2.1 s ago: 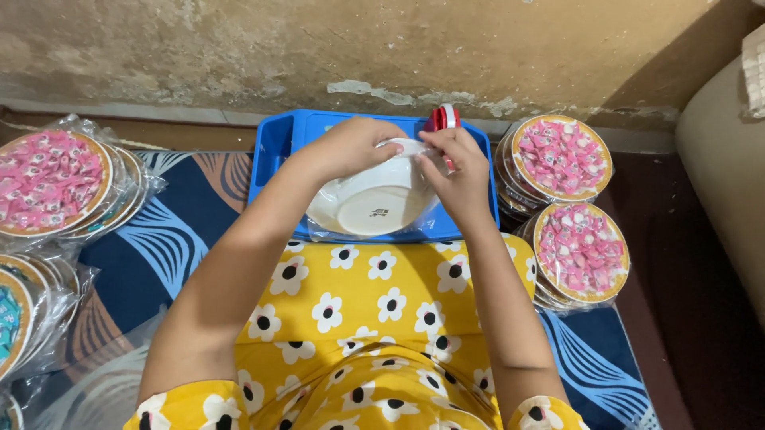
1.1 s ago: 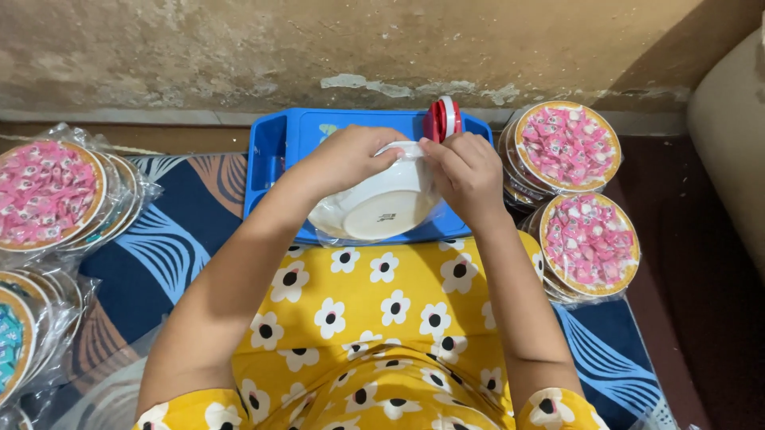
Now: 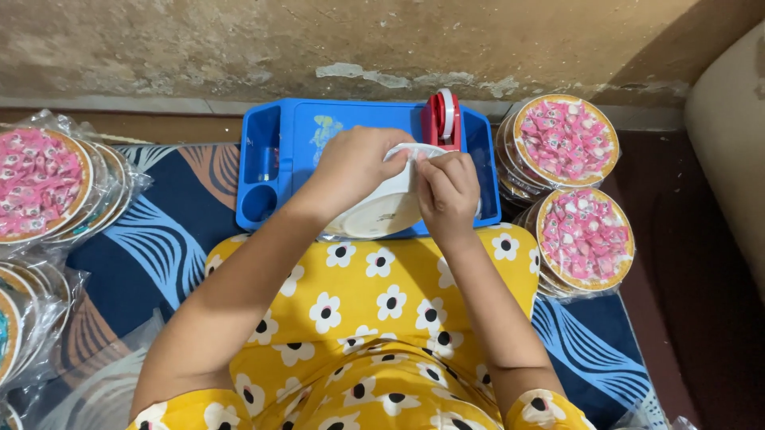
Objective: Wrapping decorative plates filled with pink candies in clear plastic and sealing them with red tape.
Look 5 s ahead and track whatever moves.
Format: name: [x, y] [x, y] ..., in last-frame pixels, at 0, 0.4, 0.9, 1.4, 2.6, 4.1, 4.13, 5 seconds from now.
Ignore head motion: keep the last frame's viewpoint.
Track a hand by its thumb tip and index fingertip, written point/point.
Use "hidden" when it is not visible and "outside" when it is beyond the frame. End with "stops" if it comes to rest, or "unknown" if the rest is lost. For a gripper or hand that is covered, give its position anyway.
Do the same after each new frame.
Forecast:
left hand: [408, 150]/[415, 142] [407, 143]/[413, 138] [411, 142]/[408, 136] [407, 139]/[404, 131] [410, 141]/[406, 136] [416, 150]/[416, 121] [416, 150]/[415, 121] [416, 153]/[410, 138]
right hand: [421, 158]/[419, 167] [411, 175]/[410, 156] [419, 194]/[410, 186] [466, 152]/[466, 152] [457, 181]/[456, 190] [437, 133]/[427, 147] [436, 133]/[427, 147] [430, 142]/[423, 153]

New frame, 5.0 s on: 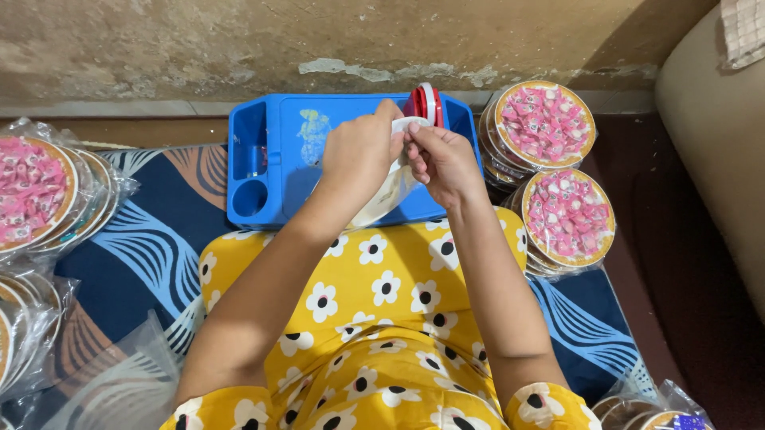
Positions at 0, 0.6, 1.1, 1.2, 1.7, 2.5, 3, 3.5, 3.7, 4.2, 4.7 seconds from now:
left hand: [398, 138]/[392, 124] [395, 135]/[394, 124] [398, 134]/[398, 121] [397, 134]/[397, 120] [405, 129]/[397, 125] [401, 135]/[395, 126] [404, 133]/[395, 125] [403, 133]/[396, 124] [399, 131]/[393, 122] [407, 131]/[402, 124] [418, 129]/[407, 107]
right hand: [411, 127]/[405, 139] [411, 133]/[427, 129] [411, 133]/[424, 130] [410, 133]/[423, 131] [408, 139]/[422, 135] [402, 146]/[416, 149] [402, 148]/[421, 153] [403, 153]/[425, 157] [394, 169]/[422, 166] [380, 186]/[414, 142] [447, 149]/[443, 128]

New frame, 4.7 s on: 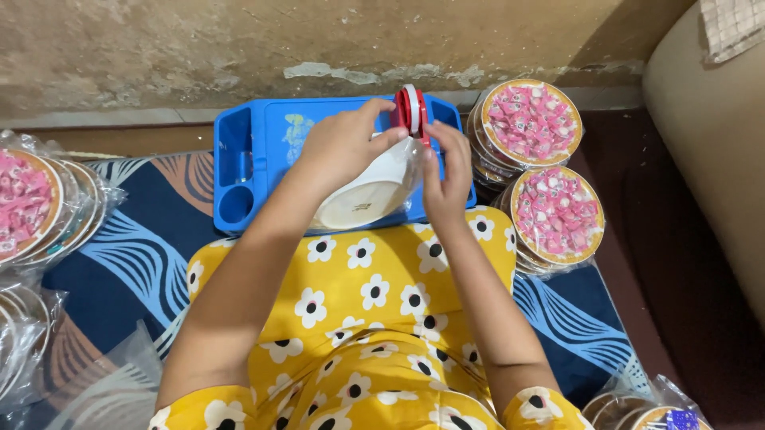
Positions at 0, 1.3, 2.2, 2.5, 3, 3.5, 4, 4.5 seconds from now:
white plate in clear plastic wrap: [365, 182] [364, 171] [363, 172] [364, 176] [358, 180] [362, 181] [359, 177] [352, 170]
left hand: [399, 132]/[389, 110] [350, 136]/[356, 113] [354, 132]/[362, 131] [342, 142]/[342, 112] [361, 149]/[365, 144] [364, 151]/[369, 146] [340, 157]/[335, 154] [334, 154]/[326, 155]
right hand: [429, 151]/[425, 129] [370, 136]/[360, 112] [371, 138]/[366, 129] [372, 145]/[366, 141] [371, 148]/[368, 153] [386, 142]/[375, 149] [447, 129]/[445, 131] [421, 139]/[422, 148]

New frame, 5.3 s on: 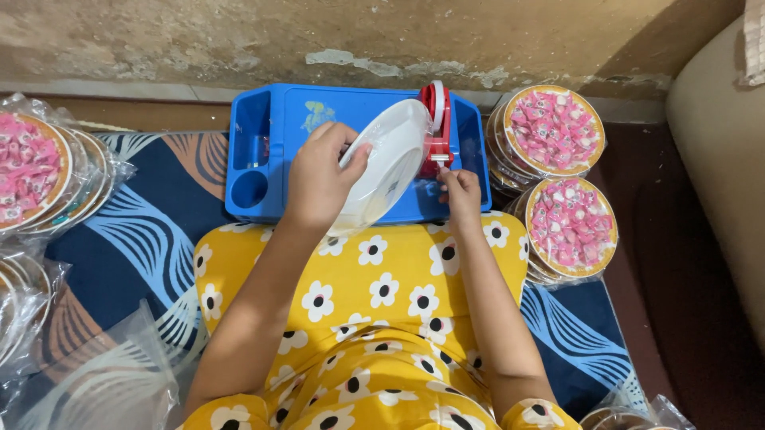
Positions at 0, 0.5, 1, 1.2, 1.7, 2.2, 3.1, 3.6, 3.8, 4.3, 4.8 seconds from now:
white plate in clear plastic wrap: [379, 165] [379, 168] [383, 169] [389, 170] [392, 171] [393, 171] [379, 171] [377, 171] [383, 172] [386, 174] [389, 177]
left hand: [367, 147]/[358, 148] [373, 150]/[363, 150] [376, 152]/[366, 150] [386, 155]/[375, 151] [395, 159]/[386, 152] [393, 156]/[383, 136] [384, 145]/[379, 131] [376, 145]/[371, 129] [379, 149]/[373, 133] [384, 150]/[379, 135] [386, 154]/[382, 136]
right hand: [445, 168]/[442, 181] [442, 167]/[448, 175] [449, 159]/[448, 171] [424, 141]/[418, 159] [403, 140]/[407, 162] [395, 138]/[405, 156] [392, 138]/[413, 135] [382, 137]/[402, 139] [386, 140]/[406, 143] [395, 146]/[416, 154] [400, 154]/[421, 167]

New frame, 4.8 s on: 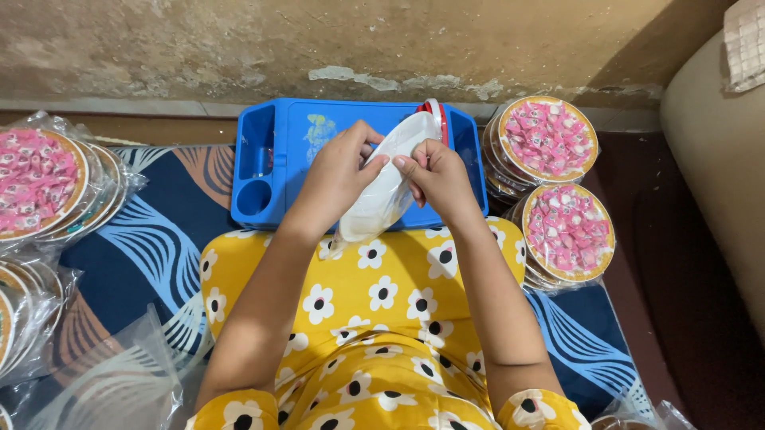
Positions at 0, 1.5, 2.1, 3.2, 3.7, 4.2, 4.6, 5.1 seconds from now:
white plate in clear plastic wrap: [386, 179] [366, 163] [353, 156] [361, 158] [362, 164] [369, 166] [368, 164] [377, 167]
left hand: [382, 158]/[379, 141] [243, 138]/[269, 129] [303, 111]/[315, 105] [347, 105]/[359, 103] [340, 120]/[362, 110] [329, 139]/[364, 124] [326, 148]/[354, 132] [341, 148]/[369, 132]
right hand: [396, 158]/[417, 170] [406, 110]/[403, 106] [420, 164]/[417, 152] [387, 106]/[378, 99] [402, 123]/[389, 116] [435, 102]/[415, 93] [441, 153]/[445, 159] [450, 152]/[450, 162]

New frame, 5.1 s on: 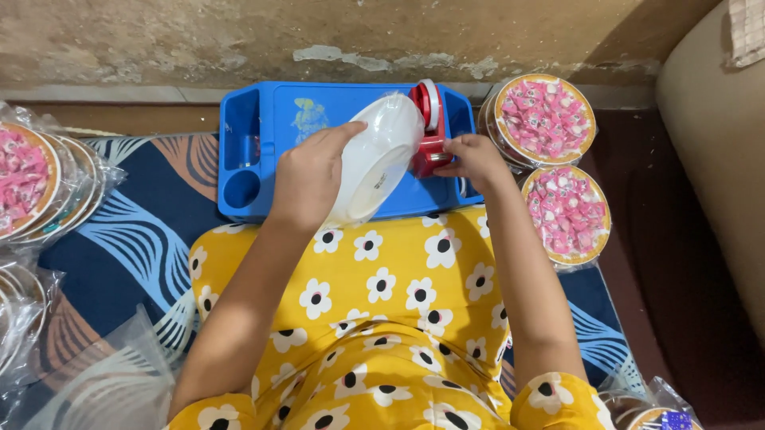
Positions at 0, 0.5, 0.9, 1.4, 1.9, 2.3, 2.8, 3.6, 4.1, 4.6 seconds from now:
white plate in clear plastic wrap: [371, 161] [375, 164] [375, 163] [376, 164] [377, 168] [379, 171] [383, 168] [383, 166] [386, 159] [379, 166]
left hand: [332, 142]/[361, 124] [333, 145]/[362, 128] [334, 145]/[363, 130] [338, 150]/[368, 130] [345, 154]/[374, 134] [357, 158]/[383, 138] [362, 160]/[385, 139] [358, 156]/[384, 135] [363, 145]/[389, 130] [360, 136]/[386, 129]
right hand: [445, 140]/[446, 150] [447, 168]/[445, 175] [443, 163]/[442, 174] [441, 165]/[447, 172] [448, 156]/[441, 161] [414, 148]/[411, 160] [400, 152]/[409, 169] [398, 168]/[417, 167] [398, 159]/[414, 167] [435, 128]/[445, 121]

